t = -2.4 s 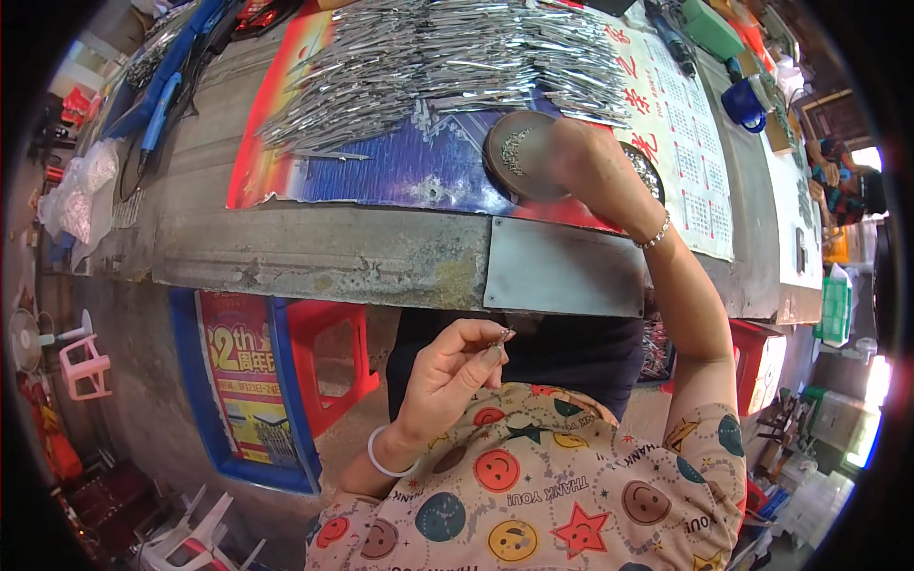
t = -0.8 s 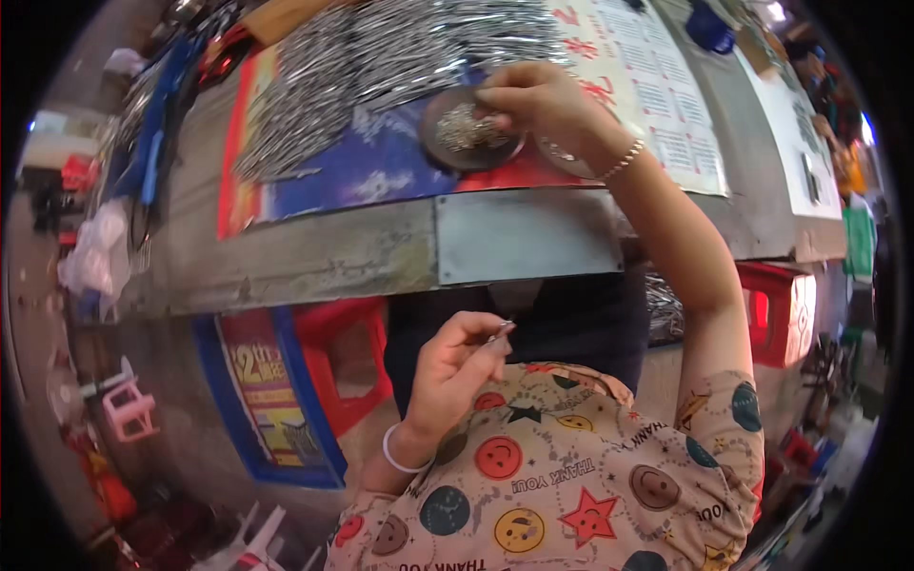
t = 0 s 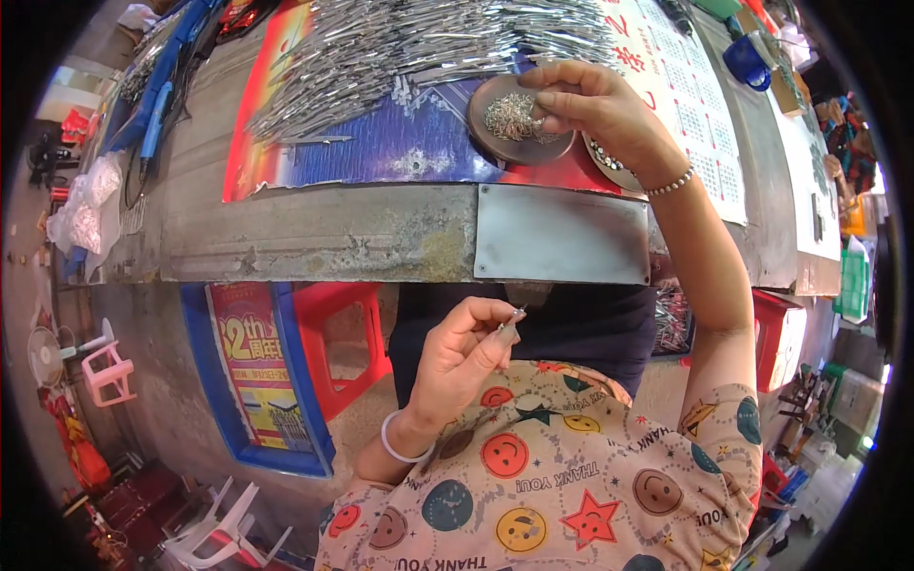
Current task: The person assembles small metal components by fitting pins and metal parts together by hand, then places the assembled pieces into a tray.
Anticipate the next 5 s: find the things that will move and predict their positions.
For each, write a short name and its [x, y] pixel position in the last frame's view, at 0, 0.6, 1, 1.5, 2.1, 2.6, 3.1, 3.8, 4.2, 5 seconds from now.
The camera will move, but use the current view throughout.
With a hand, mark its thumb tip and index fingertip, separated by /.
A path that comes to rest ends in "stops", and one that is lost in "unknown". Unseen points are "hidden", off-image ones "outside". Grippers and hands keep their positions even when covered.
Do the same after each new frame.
slender metal piece: [510, 323] [543, 314] [558, 311] [551, 311] [562, 286] [568, 309] [568, 307] [553, 295] [571, 295] [589, 319]
small round metal nut: hidden hidden hidden hidden hidden hidden hidden hidden [580, 296] [595, 317]
left hand: [506, 333]/[514, 317] [523, 317]/[530, 301] [530, 324]/[542, 308] [528, 322]/[538, 303] [537, 295]/[555, 276] [553, 316]/[563, 298] [551, 315]/[564, 299] [549, 307]/[558, 289] [557, 305]/[572, 282] [582, 337]/[600, 310]
right hand: [542, 98]/[526, 84] [560, 245]/[556, 256] [560, 291]/[559, 306] [555, 302]/[560, 306] [633, 238]/[636, 218] [646, 201]/[649, 181] [661, 197]/[662, 178] [599, 309]/[604, 293] [587, 313]/[592, 305] [598, 322]/[608, 304]

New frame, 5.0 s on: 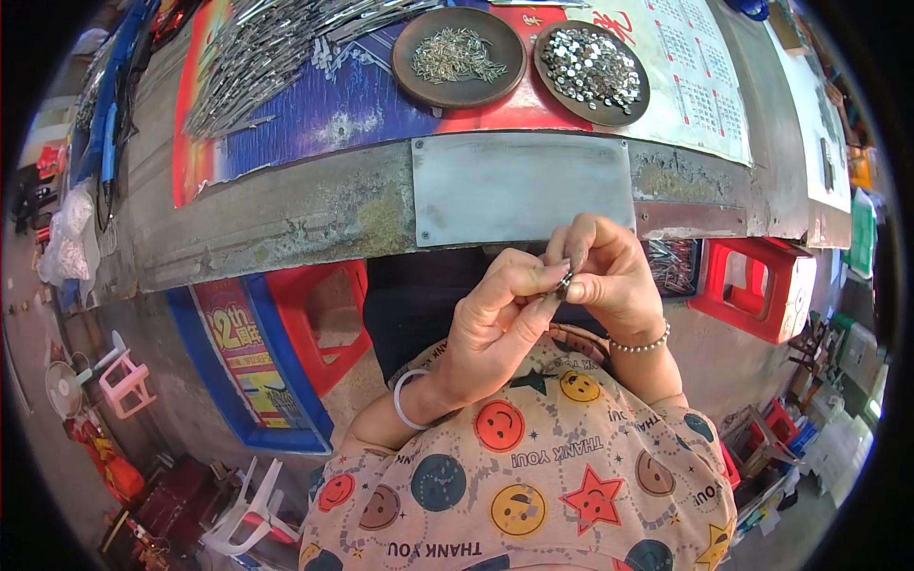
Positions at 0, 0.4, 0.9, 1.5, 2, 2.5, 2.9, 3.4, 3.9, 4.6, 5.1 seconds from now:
slender metal piece: [558, 287] [552, 285] [558, 284] [539, 297] [511, 285] [525, 270] [544, 194] [585, 164] [537, 168] [555, 162] [551, 190]
small round metal nut: [566, 284] [558, 285] [553, 289] [547, 294] [520, 282] [529, 267] hidden hidden hidden hidden [566, 184]
left hand: [552, 307]/[570, 276] [539, 306]/[549, 281] [541, 314]/[554, 294] [534, 320]/[542, 283] [514, 318]/[504, 289] [508, 293]/[511, 271] [535, 208]/[549, 186] [549, 173]/[574, 160] [491, 178]/[528, 162] [516, 172]/[544, 160] [546, 212]/[561, 169]
right hand: [568, 291]/[582, 267] [548, 299]/[558, 282] [548, 290]/[554, 283] [533, 324]/[608, 244] [513, 261]/[581, 184] [622, 216]/[651, 196] [672, 176]/[671, 179] [675, 184]/[674, 190] [662, 181]/[665, 187] [656, 176]/[663, 184] [585, 226]/[602, 219]

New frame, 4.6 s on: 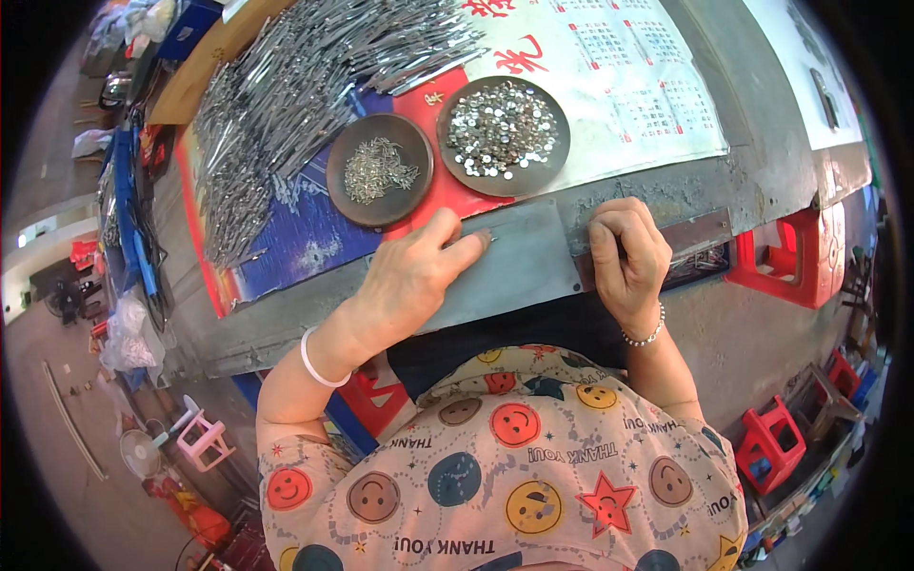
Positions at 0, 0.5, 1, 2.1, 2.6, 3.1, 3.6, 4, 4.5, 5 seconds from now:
slender metal piece: [488, 238] [459, 300] [451, 339] [474, 345] [482, 355] [467, 360] [466, 365] [459, 357] [462, 363] [457, 373]
small round metal nut: hidden [472, 286] [454, 333] hidden hidden [478, 348] [476, 354] [467, 348] [473, 352] [471, 361]
left hand: [455, 260]/[477, 241] [458, 316]/[467, 273] [447, 352]/[442, 329] [472, 361]/[469, 341] [486, 365]/[474, 343] [474, 366]/[465, 350] [471, 370]/[463, 354] [464, 365]/[456, 350] [468, 370]/[457, 349] [467, 374]/[458, 359]
right hand: [589, 223]/[600, 228] [503, 312]/[516, 304] [459, 340]/[468, 330] [468, 364]/[491, 346] [482, 351]/[491, 342] [471, 350]/[480, 349] [477, 356]/[479, 356] [468, 354]/[474, 355] [469, 356]/[470, 352] [466, 363]/[466, 362]

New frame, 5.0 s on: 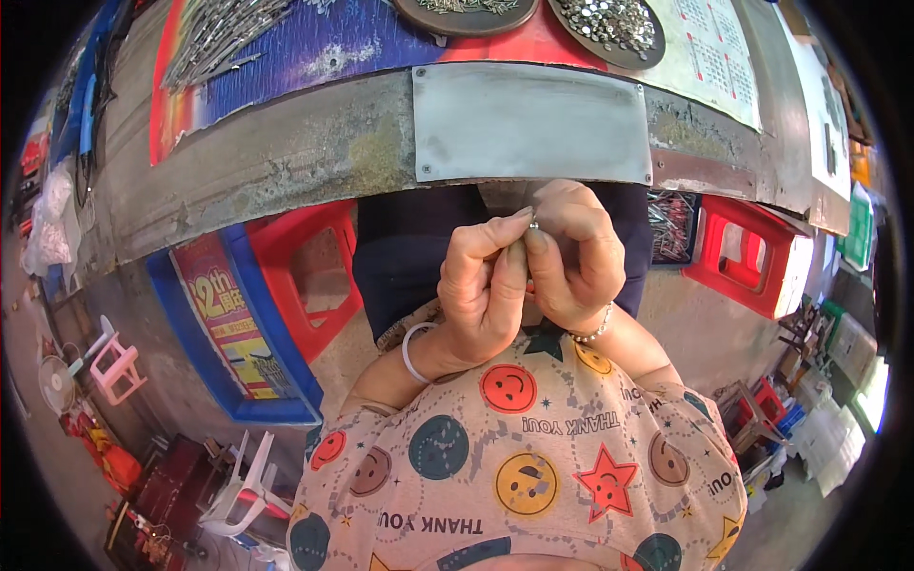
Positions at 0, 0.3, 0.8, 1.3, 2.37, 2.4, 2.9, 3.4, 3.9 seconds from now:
slender metal piece: [528, 228] [529, 225] [534, 232] [513, 237] [371, 261] [353, 270] [256, 370] [230, 290] [218, 66]
left hand: [514, 248]/[518, 218] [510, 246]/[512, 218] [525, 253]/[528, 222] [522, 248]/[523, 212] [396, 271]/[371, 237] [378, 277]/[352, 243] [255, 374]/[250, 369] [255, 380]/[252, 373] [245, 104]/[238, 79]
right hand: [523, 229]/[534, 221] [521, 223]/[531, 218] [545, 219]/[541, 218] [562, 183]/[526, 207] [475, 209]/[467, 214] [474, 209]/[460, 220] [359, 314]/[362, 298] [403, 310]/[395, 297] [543, 207]/[543, 194]

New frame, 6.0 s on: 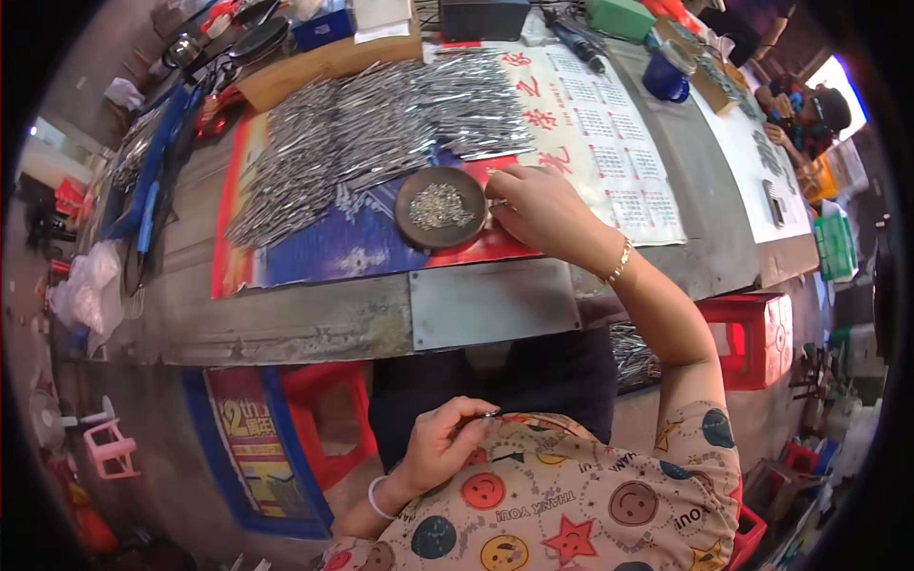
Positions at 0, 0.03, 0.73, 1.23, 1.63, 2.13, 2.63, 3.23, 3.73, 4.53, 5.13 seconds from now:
slender metal piece: [490, 414] [490, 415] [454, 422] [425, 418] [443, 406] [498, 418] [491, 420] [465, 406] [446, 396] [469, 409] [482, 368]
left hand: [483, 422]/[491, 410] [484, 422]/[492, 409] [450, 427]/[459, 415] [428, 423]/[431, 409] [443, 411]/[443, 397] [490, 424]/[487, 411] [486, 431]/[476, 418] [454, 399]/[457, 378] [444, 407]/[444, 390] [468, 412]/[473, 399] [479, 378]/[486, 360]
right hand: [503, 208]/[500, 195] [495, 208]/[491, 192] [451, 202]/[456, 198] [445, 185]/[448, 190] [486, 312]/[497, 307] [496, 402]/[490, 388] [489, 414]/[484, 402] [473, 416]/[459, 394] [470, 256]/[464, 245] [554, 253]/[552, 242] [522, 374]/[522, 363]

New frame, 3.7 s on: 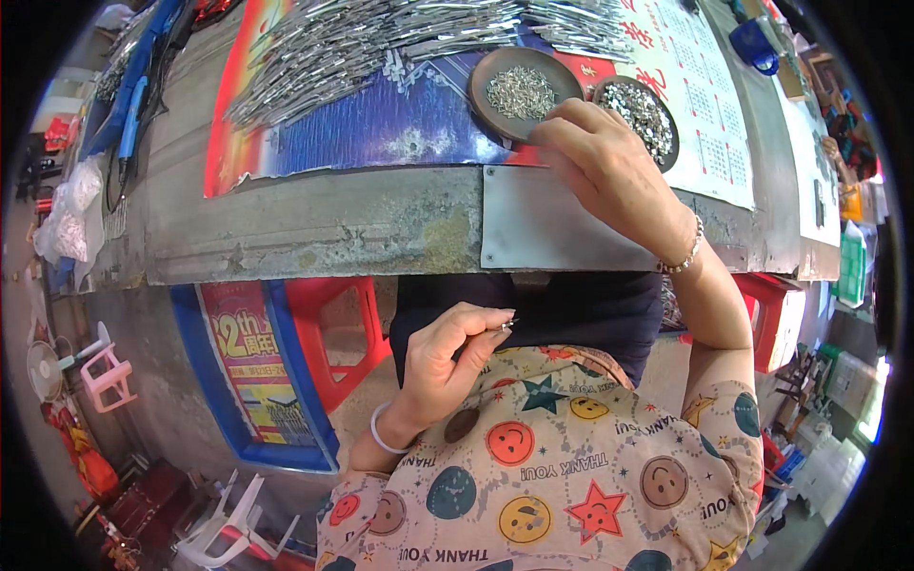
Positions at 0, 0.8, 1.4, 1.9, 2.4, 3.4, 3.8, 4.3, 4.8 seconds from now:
slender metal piece: [504, 324] [529, 342] [551, 294] [565, 293] [556, 312] [561, 293] [561, 293] [569, 314] [576, 315]
small round metal nut: hidden hidden hidden [570, 293] [562, 311] [569, 294] [571, 303] [574, 313] [583, 312]
left hand: [498, 337]/[503, 316] [526, 345]/[536, 331] [546, 306]/[556, 285] [557, 322]/[568, 286] [553, 332]/[565, 312] [554, 317]/[562, 290] [559, 316]/[567, 293] [558, 339]/[571, 318] [572, 344]/[576, 312]
right hand: [557, 156]/[552, 141] [640, 175]/[640, 162] [604, 311]/[612, 299] [569, 312]/[585, 299] [568, 323]/[571, 310] [571, 309]/[582, 305] [566, 303]/[578, 303] [574, 324]/[569, 322] [598, 251]/[652, 204]

